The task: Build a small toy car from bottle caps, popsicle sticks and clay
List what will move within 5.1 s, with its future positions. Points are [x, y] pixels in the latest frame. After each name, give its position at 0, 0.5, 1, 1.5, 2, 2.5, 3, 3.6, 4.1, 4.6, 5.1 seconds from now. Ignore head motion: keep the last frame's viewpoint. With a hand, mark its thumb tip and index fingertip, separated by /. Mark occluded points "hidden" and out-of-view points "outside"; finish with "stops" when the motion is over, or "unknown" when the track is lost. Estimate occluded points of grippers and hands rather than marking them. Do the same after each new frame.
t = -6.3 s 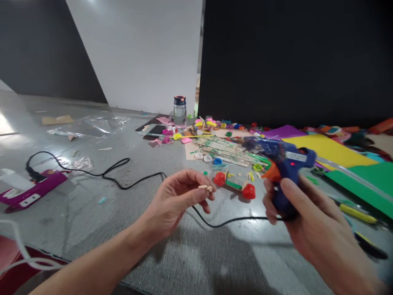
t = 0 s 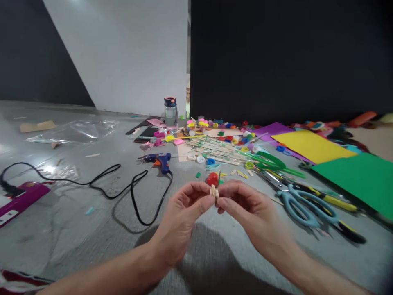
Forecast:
toy car with red bottle-cap wheels and green body: [212, 179] [212, 179] [212, 179] [247, 197] [255, 194] [259, 193] [256, 194] [253, 195] [251, 196] [249, 197] [248, 198]
small piece of joined wooden sticks: [214, 193] [268, 193] [268, 187] [257, 199] [256, 201] [256, 200] [252, 201] [250, 202] stops
left hand: [217, 194]/[213, 192] [225, 188]/[227, 168] [226, 185]/[229, 160] [225, 212]/[230, 197] [247, 212]/[241, 202] [249, 206]/[243, 205] [249, 205]/[243, 205] [246, 203]/[242, 205] stops
right hand: [218, 197]/[217, 197] [269, 192]/[270, 197] [270, 186]/[271, 191] [261, 197]/[260, 199] [260, 198]/[258, 201] [260, 197]/[258, 201] [258, 198]/[255, 201] [257, 203]/[256, 204] [257, 202]/[257, 205] [256, 203]/[256, 207] [258, 199]/[256, 206]

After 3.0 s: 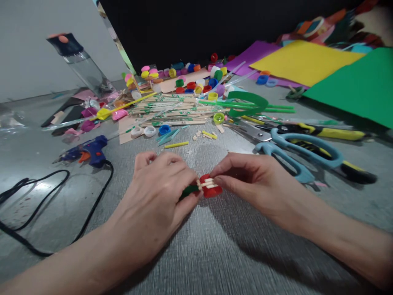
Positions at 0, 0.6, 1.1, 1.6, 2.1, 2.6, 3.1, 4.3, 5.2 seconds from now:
toy car with red bottle-cap wheels and green body: [194, 188] [193, 189] [193, 189] [193, 189] [193, 189] [194, 189] [193, 190] [195, 190] [180, 202]
right hand: [216, 178]/[210, 185] [217, 185]/[214, 189] [216, 184]/[215, 188] [215, 185]/[216, 190] [215, 180]/[215, 189] [214, 182]/[213, 192] [215, 182]/[212, 185] [214, 183]/[212, 192] [233, 169]/[228, 178]

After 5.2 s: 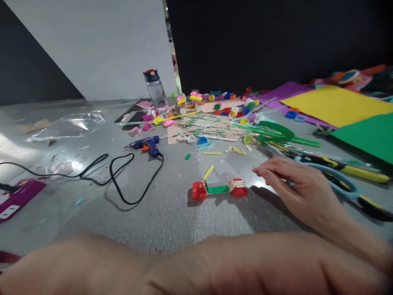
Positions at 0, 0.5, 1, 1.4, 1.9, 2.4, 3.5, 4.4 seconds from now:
toy car with red bottle-cap wheels and green body: [219, 189] [219, 189] [219, 189] [217, 190] [219, 172] [220, 173] stops
small piece of joined wooden sticks: [238, 183] [238, 183] [238, 183] [237, 183] [240, 168] [240, 168] [240, 168] [241, 171]
right hand: [263, 173]/[257, 180] [256, 175]/[253, 180] [252, 182]/[247, 179] [238, 197]/[232, 180] [238, 178]/[235, 169] [253, 168]/[251, 161] [258, 168]/[252, 165] [263, 167]/[260, 164]

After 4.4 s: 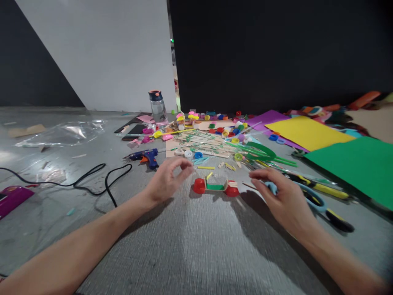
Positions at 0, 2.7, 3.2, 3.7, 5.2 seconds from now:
left hand: [193, 171]/[193, 170] [155, 188]/[159, 184] [180, 202]/[185, 187] [203, 195]/[204, 180] [199, 189]/[201, 171]

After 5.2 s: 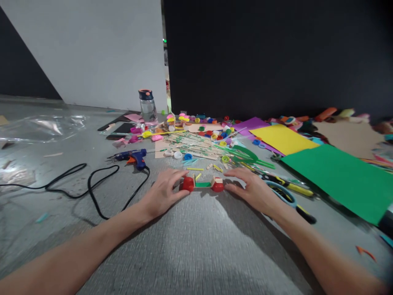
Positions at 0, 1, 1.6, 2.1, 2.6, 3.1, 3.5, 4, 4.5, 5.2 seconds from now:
toy car with red bottle-cap wheels and green body: [203, 184] [213, 187] stops
left hand: [188, 190]/[191, 172] [216, 184]/[215, 176] [219, 182]/[212, 184] [218, 183]/[213, 184] [218, 183]/[214, 184] [219, 183]/[214, 184] [218, 183]/[214, 184] [218, 183]/[214, 185] [218, 184]/[214, 181] [215, 182]/[212, 182]
right hand: [226, 183]/[223, 176] [222, 183]/[220, 182] [221, 180]/[221, 184] [222, 180]/[223, 185] [220, 177]/[218, 182] [219, 177]/[218, 183] [218, 178]/[219, 185] [218, 177]/[223, 186] [223, 172]/[224, 185] [223, 179]/[222, 182]

